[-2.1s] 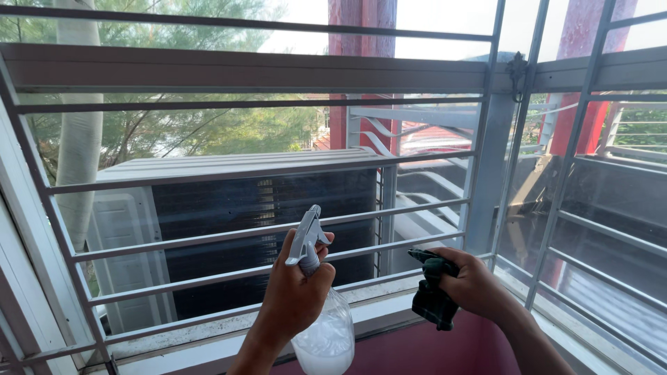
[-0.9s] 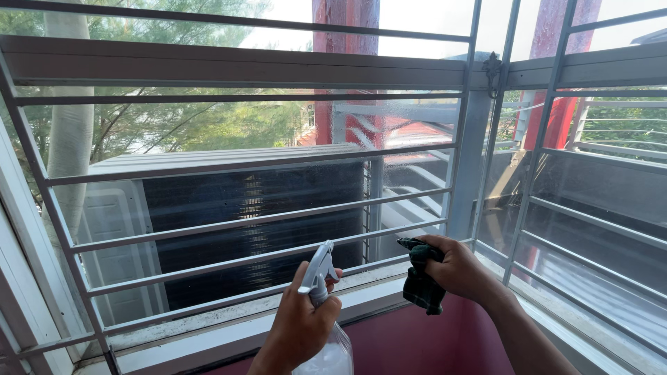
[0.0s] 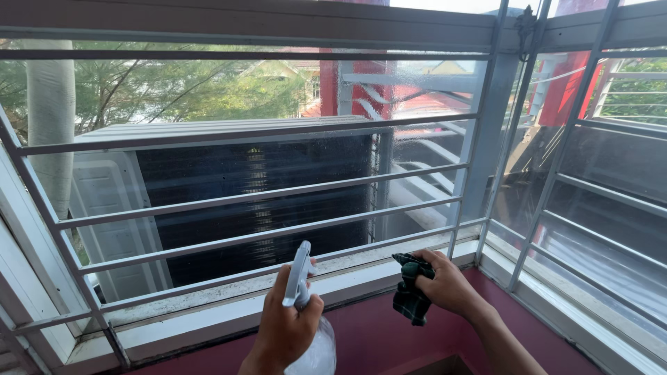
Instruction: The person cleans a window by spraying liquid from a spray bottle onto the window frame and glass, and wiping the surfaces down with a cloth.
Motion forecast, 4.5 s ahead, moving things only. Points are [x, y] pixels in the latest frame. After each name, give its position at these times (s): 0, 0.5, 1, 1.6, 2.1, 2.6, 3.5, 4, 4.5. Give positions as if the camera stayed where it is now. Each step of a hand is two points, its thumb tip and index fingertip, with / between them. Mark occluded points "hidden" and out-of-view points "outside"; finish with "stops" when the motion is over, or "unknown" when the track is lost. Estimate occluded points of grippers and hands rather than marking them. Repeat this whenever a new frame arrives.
clear spray bottle: [310, 328] [310, 302] [307, 305] [309, 284] stops
dark green cloth: [412, 289] [397, 286] [403, 262] [407, 237] [362, 221] [347, 224] [393, 225] [344, 214] [425, 208]
left hand: [314, 299]/[310, 264] [317, 274]/[307, 258] [312, 270]/[298, 260] [319, 271]/[295, 254] [279, 224]/[271, 216] [279, 229]/[274, 223] [291, 203]/[283, 174] stops
right hand: [417, 279]/[409, 260] [403, 280]/[406, 261] [408, 259]/[422, 241] [396, 237]/[430, 220] [345, 240]/[363, 214] [338, 246]/[337, 226] [375, 236]/[402, 213] [333, 240]/[332, 216] [407, 213]/[433, 198]

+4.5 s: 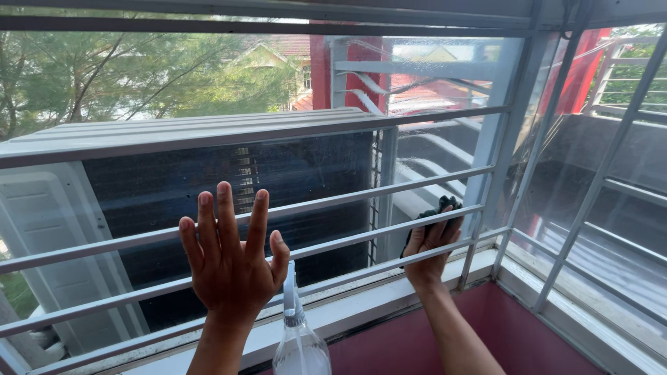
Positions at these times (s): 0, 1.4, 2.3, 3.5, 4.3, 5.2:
dark green cloth: [437, 221] [319, 234] [410, 234] [424, 213] [340, 220] [422, 229]
left hand: [276, 234]/[261, 194] [271, 237]/[257, 195] [275, 236]/[260, 195] [299, 222]/[287, 176] stops
right hand: [415, 227]/[446, 208] [311, 266]/[303, 241] [389, 243]/[422, 230] [407, 221]/[441, 202] [322, 246]/[329, 215] [400, 238]/[432, 221]

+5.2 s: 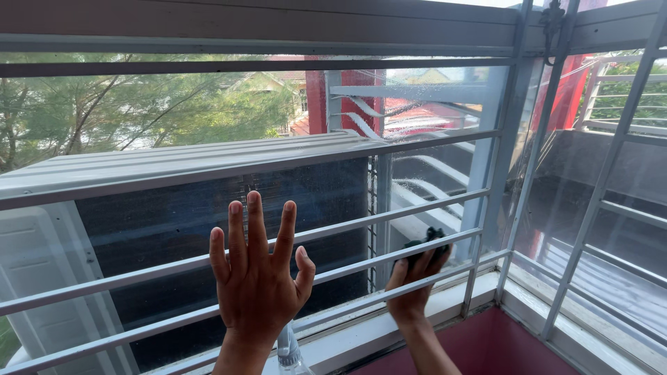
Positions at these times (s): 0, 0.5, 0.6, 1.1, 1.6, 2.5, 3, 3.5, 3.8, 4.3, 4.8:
dark green cloth: [426, 251] [347, 253] [351, 247] [425, 233] [407, 258] [366, 281] [375, 323] [428, 275] [398, 249] [432, 212] [416, 198]
left hand: [300, 249]/[289, 205] [300, 250]/[289, 204] [299, 249]/[289, 204] [299, 251]/[288, 207] [296, 252]/[284, 206] [291, 255]/[279, 210] [291, 254]/[278, 209] [291, 245]/[279, 199] [256, 193]/[240, 153] [252, 192]/[235, 160] [254, 194]/[237, 160]
right hand: [403, 261]/[436, 243] [332, 274]/[342, 242] [334, 270]/[341, 237] [402, 252]/[432, 220] [385, 273]/[417, 248] [347, 303]/[371, 267] [373, 339]/[373, 311] [434, 278]/[423, 246] [398, 241]/[406, 221] [438, 199]/[462, 203] [388, 205]/[436, 186]

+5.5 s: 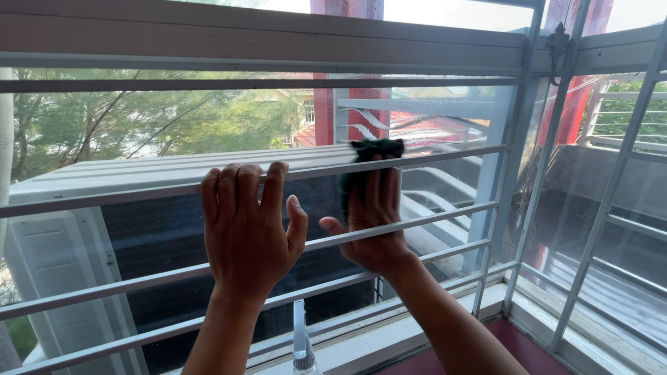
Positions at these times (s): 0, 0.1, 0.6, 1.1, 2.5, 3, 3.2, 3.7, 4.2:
dark green cloth: [370, 169] [349, 171] [341, 177] [420, 163] [326, 184] [428, 159] [444, 164] [458, 171] [350, 172]
left hand: [290, 197]/[275, 166] [291, 197]/[276, 165] [289, 200]/[276, 168] [286, 199]/[274, 167] [289, 199]/[275, 165] [290, 203]/[276, 167] [293, 207]/[279, 155] [308, 209]/[287, 154] [316, 201]/[303, 154]
right hand: [325, 219]/[362, 163] [310, 223]/[342, 166] [333, 220]/[337, 205] [384, 196]/[403, 157] [324, 235]/[323, 214] [392, 195]/[408, 157] [407, 190]/[433, 152] [409, 188]/[459, 164] [329, 226]/[336, 187]

